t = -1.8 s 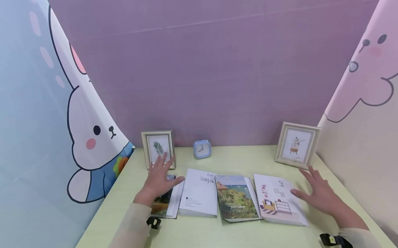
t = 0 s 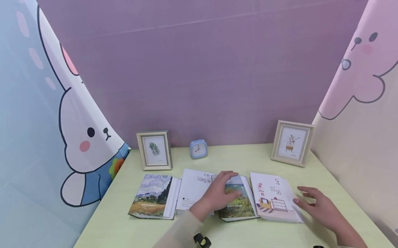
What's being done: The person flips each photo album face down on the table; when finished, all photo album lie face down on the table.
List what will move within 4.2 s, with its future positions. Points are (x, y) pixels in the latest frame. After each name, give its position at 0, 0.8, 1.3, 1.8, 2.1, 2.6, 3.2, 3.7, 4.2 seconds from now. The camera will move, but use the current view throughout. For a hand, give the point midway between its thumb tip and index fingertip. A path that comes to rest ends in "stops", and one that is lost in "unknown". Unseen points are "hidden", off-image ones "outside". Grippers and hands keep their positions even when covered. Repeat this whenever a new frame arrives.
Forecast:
white and pink photo album with cartoon room cover: (274, 197) (274, 197) (274, 197) (275, 196) (275, 194) (273, 193) (271, 191) (269, 189) (274, 189)
left hand: (239, 182) (252, 189) (257, 197) (262, 200) (261, 195) (261, 193) (263, 189) (263, 187) (266, 193)
right hand: (295, 195) (290, 196) (286, 198) (283, 200) (283, 198) (280, 196) (277, 195) (277, 193) (281, 193)

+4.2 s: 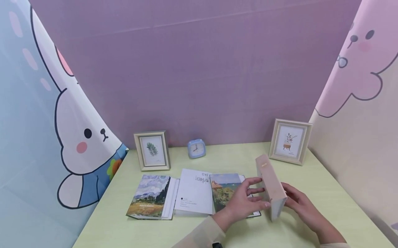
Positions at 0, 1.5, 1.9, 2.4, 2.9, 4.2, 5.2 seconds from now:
white and pink photo album with cartoon room cover: (272, 187) (280, 189) (282, 190) (283, 191) stops
left hand: (264, 191) (272, 206) (274, 209) (277, 211) (278, 212) (277, 208) (232, 189)
right hand: (279, 191) (295, 183) (299, 185) (300, 186) (299, 188) (298, 193) (265, 181)

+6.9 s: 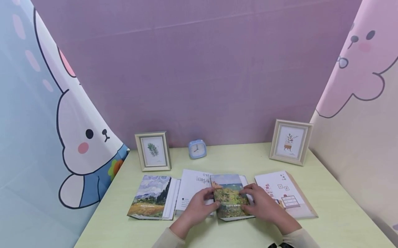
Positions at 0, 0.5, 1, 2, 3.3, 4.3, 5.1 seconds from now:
green photo album with coastal painting cover: (231, 196) (231, 196) (231, 194) (231, 191) (229, 190) (235, 192) (239, 192)
left hand: (217, 196) (217, 196) (216, 194) (216, 187) (221, 193) (227, 198) (230, 197)
right hand: (239, 200) (238, 201) (237, 200) (232, 196) (232, 194) (241, 185) (244, 183)

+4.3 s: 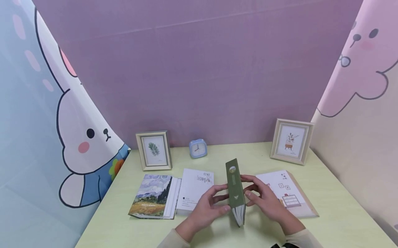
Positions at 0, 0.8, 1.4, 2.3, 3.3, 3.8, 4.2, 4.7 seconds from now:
left hand: (228, 198) (230, 196) (234, 204) (234, 206) stops
right hand: (242, 184) (245, 182) (249, 181) (251, 185) (251, 191) (251, 191) (250, 192) (250, 195)

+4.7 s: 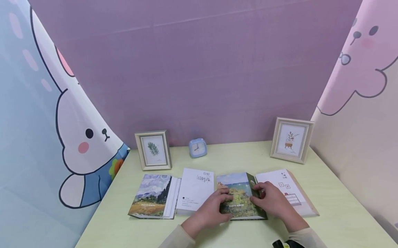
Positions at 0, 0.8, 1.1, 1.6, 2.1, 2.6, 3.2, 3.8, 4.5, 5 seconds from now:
left hand: (232, 207) (232, 206) (229, 202) (215, 195) (198, 185) (183, 181) (178, 181) (178, 183) stops
right hand: (250, 195) (250, 193) (248, 189) (238, 186) (228, 183) (216, 187) (207, 192) (203, 198) stops

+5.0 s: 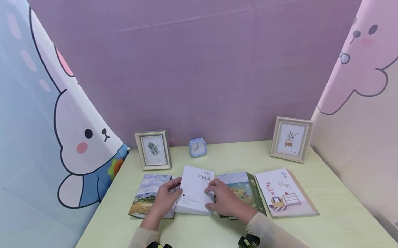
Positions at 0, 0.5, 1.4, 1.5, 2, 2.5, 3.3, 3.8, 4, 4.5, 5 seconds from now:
left hand: (180, 184) (182, 182) (183, 181) (183, 181) (181, 179) (179, 178) (182, 179) (184, 180) (186, 181) (190, 184) (193, 187)
right hand: (203, 200) (203, 197) (200, 195) (198, 195) (196, 192) (196, 190) (198, 186) (200, 185) (201, 185) (204, 182) (207, 184)

